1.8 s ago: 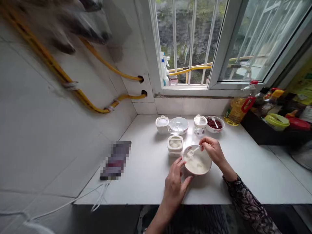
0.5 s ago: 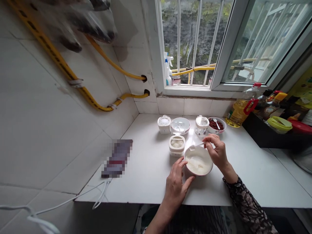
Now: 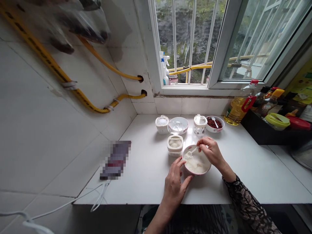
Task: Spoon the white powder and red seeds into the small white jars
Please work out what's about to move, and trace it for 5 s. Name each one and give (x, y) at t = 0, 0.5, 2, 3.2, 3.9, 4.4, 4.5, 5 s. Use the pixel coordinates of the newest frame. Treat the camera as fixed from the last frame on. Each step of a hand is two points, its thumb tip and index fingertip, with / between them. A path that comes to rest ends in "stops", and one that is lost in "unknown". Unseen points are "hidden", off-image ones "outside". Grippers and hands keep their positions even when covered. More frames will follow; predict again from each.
small white plastic spoon: (193, 151) (194, 151) (193, 145) (194, 150) (183, 140) (193, 152) (193, 151) (194, 150)
right hand: (200, 145)/(197, 149) (203, 143)/(199, 146) (202, 140)/(198, 142) (203, 143)/(200, 145) (194, 141)/(189, 143) (198, 147)/(194, 150) (199, 147)/(195, 150) (203, 142)/(200, 144)

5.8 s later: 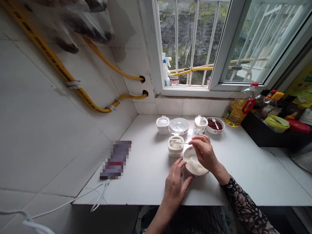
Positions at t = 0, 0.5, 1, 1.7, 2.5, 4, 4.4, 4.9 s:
small white plastic spoon: (183, 143) (194, 153) (195, 151) (195, 150) (191, 142) (188, 141) (188, 140) (194, 154)
right hand: (194, 144)/(188, 147) (199, 148)/(196, 153) (204, 144)/(201, 147) (204, 144)/(201, 145) (203, 139)/(199, 140) (199, 139)/(197, 139) (200, 141)/(196, 141) (199, 148)/(196, 152)

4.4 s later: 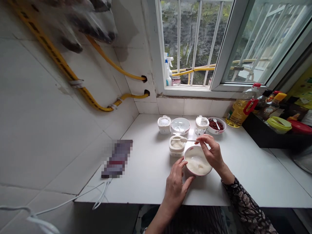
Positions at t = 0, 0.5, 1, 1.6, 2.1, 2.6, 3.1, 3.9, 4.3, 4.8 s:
small white plastic spoon: (188, 140) (194, 154) (195, 154) (195, 152) (183, 144) (194, 153) (195, 152) (197, 150) (184, 142) (196, 150)
right hand: (201, 141)/(196, 141) (199, 148)/(197, 152) (203, 147)/(200, 151) (204, 145)/(201, 148) (194, 145)/(189, 147) (198, 148)/(196, 152) (204, 145)/(201, 148) (206, 143)/(203, 145) (194, 141)/(190, 142) (202, 145)/(200, 149)

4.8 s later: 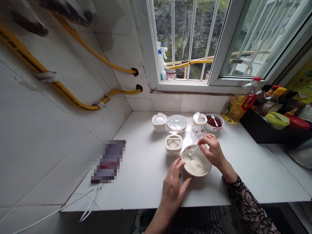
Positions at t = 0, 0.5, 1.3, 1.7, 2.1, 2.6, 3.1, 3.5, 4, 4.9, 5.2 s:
small white plastic spoon: (194, 150) (194, 150) (182, 141) (192, 144) (191, 153) (193, 150) (186, 139) (190, 141) (192, 153) (193, 149) (185, 140)
right hand: (201, 144)/(198, 148) (203, 143)/(200, 146) (194, 140)/(190, 141) (204, 140)/(199, 141) (198, 148)/(195, 152) (202, 143)/(199, 145) (198, 138)/(195, 138) (203, 140)/(198, 141) (198, 148)/(194, 152) (203, 142)/(200, 144) (197, 138)/(195, 138)

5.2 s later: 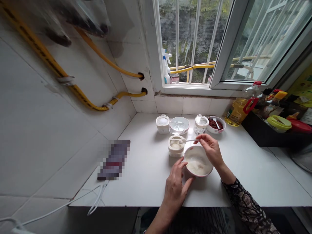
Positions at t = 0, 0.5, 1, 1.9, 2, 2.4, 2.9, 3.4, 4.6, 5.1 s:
small white plastic spoon: (187, 140) (192, 142) (193, 153) (193, 146) (189, 143) (185, 141) (195, 155) (195, 151) (197, 148) (194, 153)
right hand: (199, 139)/(196, 139) (204, 141)/(199, 143) (201, 148)/(198, 152) (202, 141)/(200, 142) (199, 139)/(197, 140) (196, 143)/(191, 144) (199, 149)/(197, 153) (204, 144)/(201, 146) (204, 143)/(201, 146) (203, 146)/(199, 149)

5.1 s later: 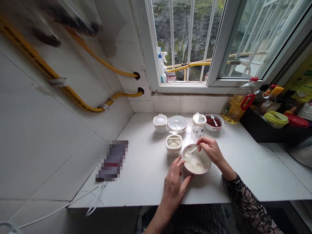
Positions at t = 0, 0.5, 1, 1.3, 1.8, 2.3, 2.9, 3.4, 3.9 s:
small white plastic spoon: (192, 151) (194, 149) (191, 142) (179, 142) (199, 150) (193, 150) (193, 150) (191, 153) (193, 146)
right hand: (200, 144)/(197, 147) (202, 141)/(200, 143) (200, 138)/(198, 138) (190, 141)/(185, 143) (202, 143)/(201, 148) (201, 143)/(198, 147) (200, 143)/(197, 148) (200, 145)/(196, 148) (201, 140)/(199, 141)

